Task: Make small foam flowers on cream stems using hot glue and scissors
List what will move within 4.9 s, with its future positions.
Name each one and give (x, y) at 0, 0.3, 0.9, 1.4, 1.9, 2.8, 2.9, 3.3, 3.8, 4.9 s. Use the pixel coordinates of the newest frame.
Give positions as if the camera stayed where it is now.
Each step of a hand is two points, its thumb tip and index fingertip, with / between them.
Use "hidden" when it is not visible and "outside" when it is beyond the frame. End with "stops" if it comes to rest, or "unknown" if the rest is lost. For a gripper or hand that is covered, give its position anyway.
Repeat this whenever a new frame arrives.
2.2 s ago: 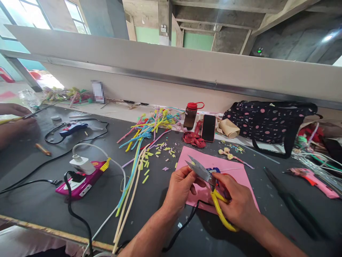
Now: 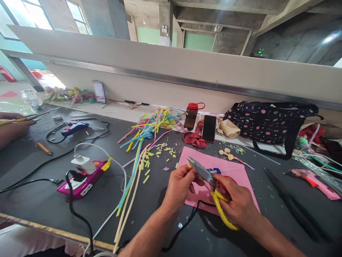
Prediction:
scissors with yellow and red handles: (215, 187) (216, 187) (225, 186) (218, 186) (219, 186) (219, 185) (219, 185) (219, 185) (230, 185) (222, 189)
small foam flower on a cream stem: (197, 180) (197, 180) (205, 193) (204, 194) (204, 196) stops
right hand: (218, 195)/(214, 177) (217, 195)/(214, 177) (220, 192)/(220, 172) (223, 193)/(218, 175) (222, 193)/(219, 174) (220, 192)/(218, 174) (220, 191)/(218, 174) (220, 191)/(218, 175) (224, 191)/(225, 170) (218, 196)/(218, 175)

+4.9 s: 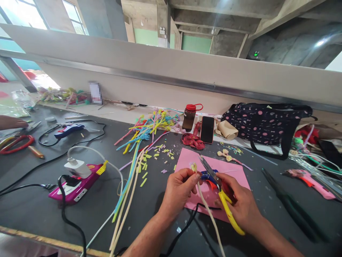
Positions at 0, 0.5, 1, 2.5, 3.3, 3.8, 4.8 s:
scissors with yellow and red handles: (221, 191) (223, 190) (223, 189) (222, 189) (222, 189) (225, 193) (238, 188)
small foam flower on a cream stem: (204, 201) (199, 202) (199, 203) (199, 202) (199, 203) (199, 203) (196, 205)
right hand: (217, 198)/(217, 177) (224, 197)/(220, 177) (224, 197)/(220, 177) (223, 196)/(219, 177) (221, 197)/(219, 177) (222, 198)/(220, 178) (226, 192)/(225, 172)

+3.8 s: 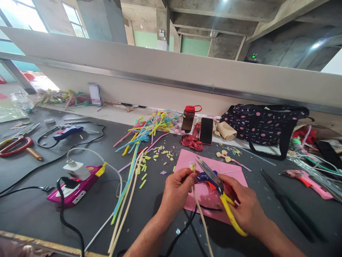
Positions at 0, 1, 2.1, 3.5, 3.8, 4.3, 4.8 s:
scissors with yellow and red handles: (223, 193) (231, 187) (259, 200) stops
small foam flower on a cream stem: (198, 204) (196, 206) (197, 209) (196, 212) (198, 212) (195, 209) (198, 203)
left hand: (197, 174)/(199, 179) (201, 176)/(205, 181) (194, 173)/(197, 178) (197, 178)/(200, 182) (202, 184)/(204, 190) (202, 185)/(204, 194) (206, 182)/(206, 191)
right hand: (221, 199)/(219, 178) (225, 193)/(224, 173) (263, 205)/(260, 191) (222, 192)/(218, 184) (211, 183)/(206, 182) (177, 159)/(175, 160) (170, 155)/(169, 151)

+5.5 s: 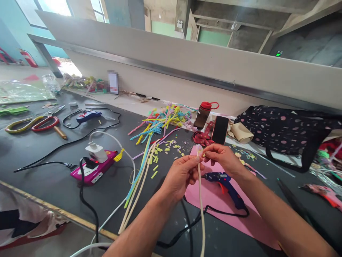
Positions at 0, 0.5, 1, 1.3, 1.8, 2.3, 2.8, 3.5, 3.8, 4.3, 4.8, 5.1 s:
small foam flower on a cream stem: (201, 198) (220, 204) (215, 203) (215, 204) (215, 204) (214, 205) (214, 205) (206, 203) (208, 205) (206, 202) (205, 203) (210, 205)
blue hot glue gun with orange trigger: (224, 181) (224, 181) (224, 181) (224, 181) (224, 181) (224, 181) (224, 181) (224, 181) (227, 179) (251, 165) (278, 166) (270, 171)
small yellow-green foam leaf: (202, 158) (220, 168) (215, 168) (217, 169) (218, 170) (217, 171) (217, 172) (216, 169) (219, 169) (211, 163) (211, 163) (212, 167)
left hand: (201, 158)/(202, 162) (218, 164)/(218, 170) (215, 165)/(213, 173) (217, 167)/(214, 175) (217, 167)/(216, 175) (218, 168)/(214, 176) (219, 169)/(215, 177) (213, 167)/(213, 178) (216, 168)/(214, 177) (209, 165)/(208, 173) (209, 165)/(208, 173) (211, 166)/(209, 176)
right hand: (205, 153)/(203, 153) (221, 164)/(219, 164) (218, 167)/(215, 169) (220, 170)/(220, 173) (221, 169)/(219, 173) (219, 171)/(218, 173) (220, 172)/(218, 175) (230, 170)/(230, 175) (231, 190)/(237, 193) (252, 167)/(242, 165) (271, 177)/(261, 168) (262, 185)/(257, 178)

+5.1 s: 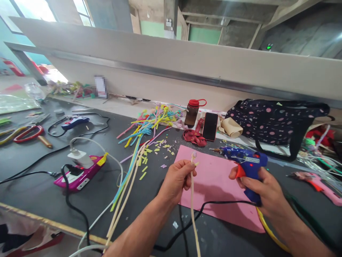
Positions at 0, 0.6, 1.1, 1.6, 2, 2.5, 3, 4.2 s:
blue hot glue gun with orange trigger: (248, 163) (238, 178) (236, 178) (235, 178) (233, 180) (234, 179) (234, 179) (227, 166)
right hand: (241, 178)/(238, 172) (232, 193)/(225, 187) (230, 194)/(224, 188) (227, 194)/(224, 189) (226, 196)/(222, 186) (226, 195)/(224, 187) (226, 194)/(224, 185) (225, 173)/(226, 175)

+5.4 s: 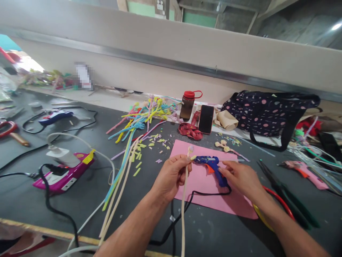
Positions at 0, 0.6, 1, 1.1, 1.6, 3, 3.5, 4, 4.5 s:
small foam flower on a cream stem: (183, 200) (190, 203) (190, 204) (190, 205) (173, 211) (170, 215) (170, 215) (170, 214) (176, 203)
small yellow-green foam leaf: (193, 158) (208, 177) (215, 175) (214, 175) (212, 180) (212, 185) (211, 184) (210, 181) (210, 176)
left hand: (191, 160)/(189, 169) (205, 175)/(202, 185) (206, 178)/(206, 187) (206, 181)/(206, 188) (204, 187)/(205, 194) (203, 190)/(205, 195) (204, 190)/(205, 195) (204, 187)/(204, 192) (202, 180)/(202, 188)
right hand: (220, 169)/(219, 166) (216, 180)/(210, 177) (222, 178)/(219, 178) (223, 176)/(220, 177) (218, 175)/(216, 179) (217, 182)/(216, 185) (216, 181)/(215, 185) (216, 180)/(214, 183) (226, 166)/(217, 166)

